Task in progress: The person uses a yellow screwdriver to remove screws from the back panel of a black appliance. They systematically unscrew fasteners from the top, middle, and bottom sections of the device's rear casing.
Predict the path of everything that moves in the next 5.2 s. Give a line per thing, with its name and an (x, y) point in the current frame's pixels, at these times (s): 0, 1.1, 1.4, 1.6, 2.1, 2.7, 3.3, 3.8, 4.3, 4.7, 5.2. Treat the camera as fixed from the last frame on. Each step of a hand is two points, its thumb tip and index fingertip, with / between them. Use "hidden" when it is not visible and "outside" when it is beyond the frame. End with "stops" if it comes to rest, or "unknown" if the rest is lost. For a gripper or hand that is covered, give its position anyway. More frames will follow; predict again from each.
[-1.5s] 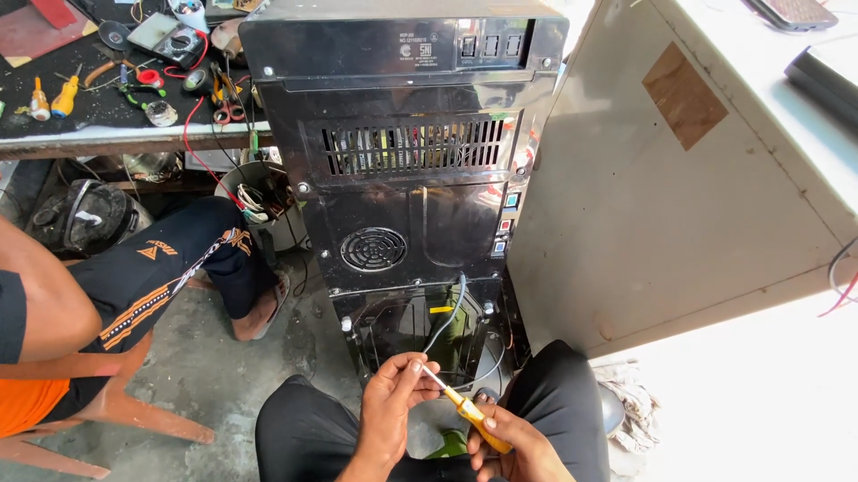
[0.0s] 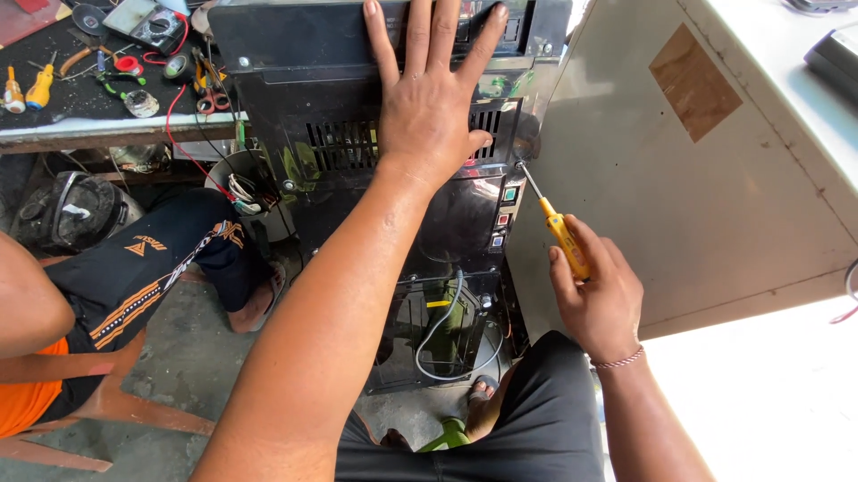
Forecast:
yellow screwdriver: (558, 228) (557, 219) (548, 215) (543, 211) (545, 207) (550, 199) (554, 209) (558, 205) (552, 207) (554, 204) (547, 193)
left hand: (489, 131)/(506, 6) (490, 131)/(507, 8) (492, 128)/(504, 10) (484, 116)/(503, 14) (491, 116)/(505, 14) (497, 115)/(505, 12) (494, 120)/(502, 15) (493, 117)/(504, 13) stops
right hand: (558, 253)/(568, 222) (556, 239)/(568, 213) (542, 234)/(560, 210) (541, 233)/(557, 214) (538, 229)/(557, 210) (553, 217)/(580, 240) (561, 238)/(559, 203) (558, 218)/(549, 208) (555, 227)/(567, 225) (565, 230)/(563, 197) (570, 219)/(559, 192)

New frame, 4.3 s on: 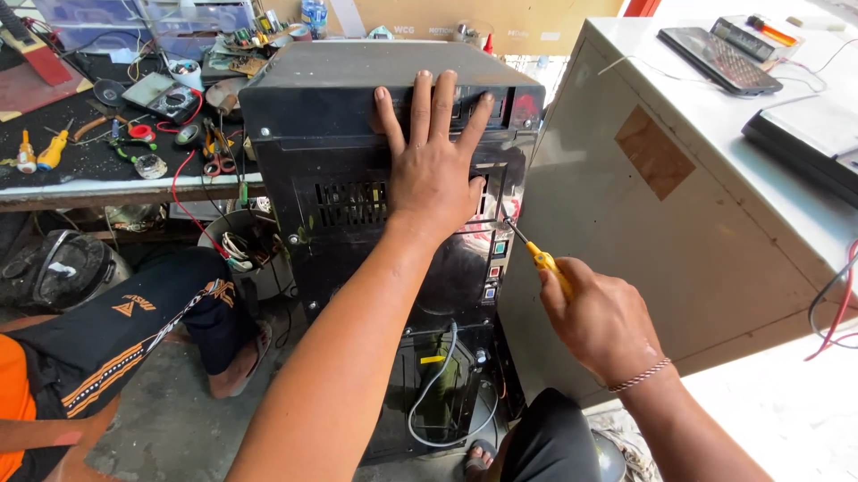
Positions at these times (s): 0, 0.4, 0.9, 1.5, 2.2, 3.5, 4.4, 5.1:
yellow screwdriver: (543, 261) (544, 258) (537, 248) (545, 250) (544, 247) (539, 252) (600, 279) (553, 439)
left hand: (483, 177)/(492, 96) (486, 175)/(493, 97) (488, 177)/(493, 99) (486, 178)/(493, 100) (488, 196)/(522, 138) (509, 223)/(504, 220) (493, 251)/(498, 243) outside
right hand: (547, 279)/(558, 277) (556, 281)/(552, 251) (560, 271)/(548, 247) (563, 274)/(549, 236) (571, 267)/(536, 263) (556, 285)/(543, 258) (598, 299)/(590, 264) (557, 453)/(543, 430)

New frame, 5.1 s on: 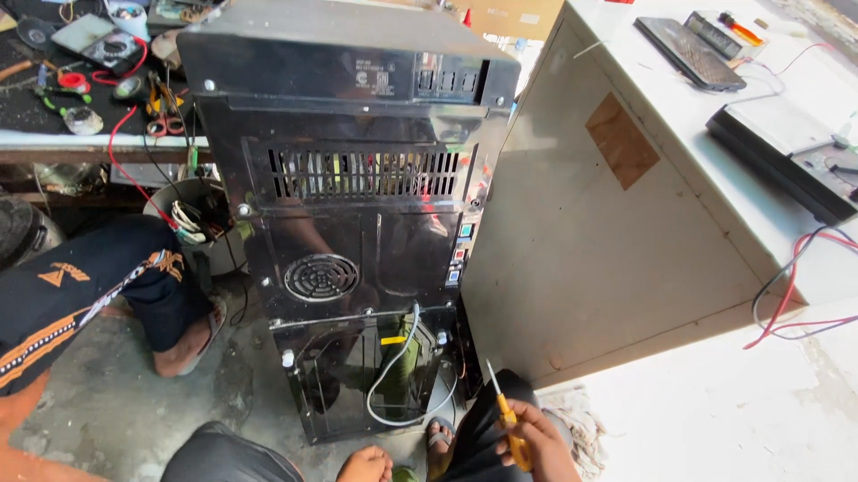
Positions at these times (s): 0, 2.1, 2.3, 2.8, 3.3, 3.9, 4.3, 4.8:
yellow screwdriver: (508, 415) (477, 389) (477, 364) (456, 366) (456, 363) stops
right hand: (510, 428)/(499, 407) (475, 404)/(471, 380) (477, 380)/(471, 356) (457, 377)/(450, 360) (457, 372)/(447, 356) (453, 370)/(445, 357) (455, 368)/(446, 361) (455, 362)/(446, 356)

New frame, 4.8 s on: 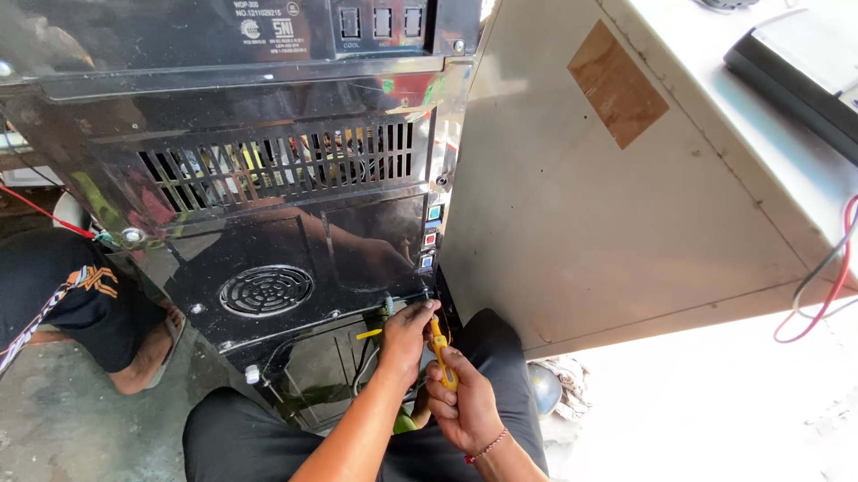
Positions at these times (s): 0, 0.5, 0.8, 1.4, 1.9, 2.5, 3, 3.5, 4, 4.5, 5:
right hand: (445, 351)/(434, 345) (436, 356)/(437, 353) (461, 356)/(432, 361) (458, 361)/(451, 367) (467, 352)/(458, 369) (468, 349)/(456, 344) (455, 356)/(458, 342) (454, 362)/(459, 343) (451, 361)/(456, 343) (459, 353)/(444, 355) (457, 352)/(448, 338)

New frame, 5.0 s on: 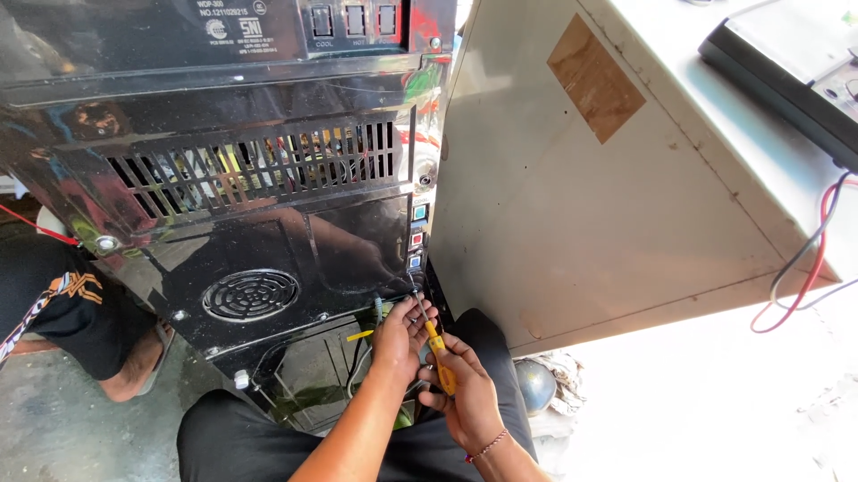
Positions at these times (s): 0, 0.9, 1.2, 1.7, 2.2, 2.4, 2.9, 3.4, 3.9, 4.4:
yellow screwdriver: (437, 348) (438, 347) (458, 356) (455, 362) (366, 390) (349, 387) (344, 381) (343, 381) (345, 377) (339, 383)
left hand: (409, 300)/(421, 296) (413, 293)/(421, 294) (413, 293)/(420, 295) (398, 346)/(408, 353) (336, 343)/(348, 331) (327, 336)/(336, 323) (325, 331)/(335, 319) stops
right hand: (445, 349)/(436, 336) (439, 356)/(441, 340) (461, 371)/(463, 351) (461, 377)/(458, 352) (369, 387)/(355, 381) (347, 385)/(336, 373) (344, 381)/(335, 369) (342, 380)/(331, 369) (337, 375)/(331, 367) (341, 384)/(322, 396)

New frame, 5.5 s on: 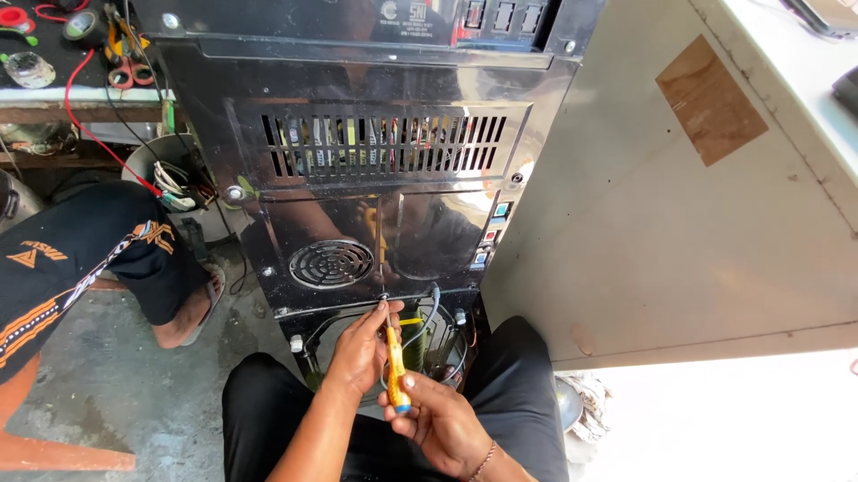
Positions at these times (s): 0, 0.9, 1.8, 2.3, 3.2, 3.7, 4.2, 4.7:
left hand: (384, 301)/(402, 302) (395, 313)/(409, 314) (397, 314)/(408, 313) (391, 315)/(404, 313) (394, 314)/(408, 312) (390, 309)/(403, 313) stops
right hand: (404, 377)/(384, 378) (402, 383)/(386, 392) (401, 389)/(398, 396) (398, 393)/(394, 396) (416, 379)/(379, 388) (410, 385)/(377, 393) stops

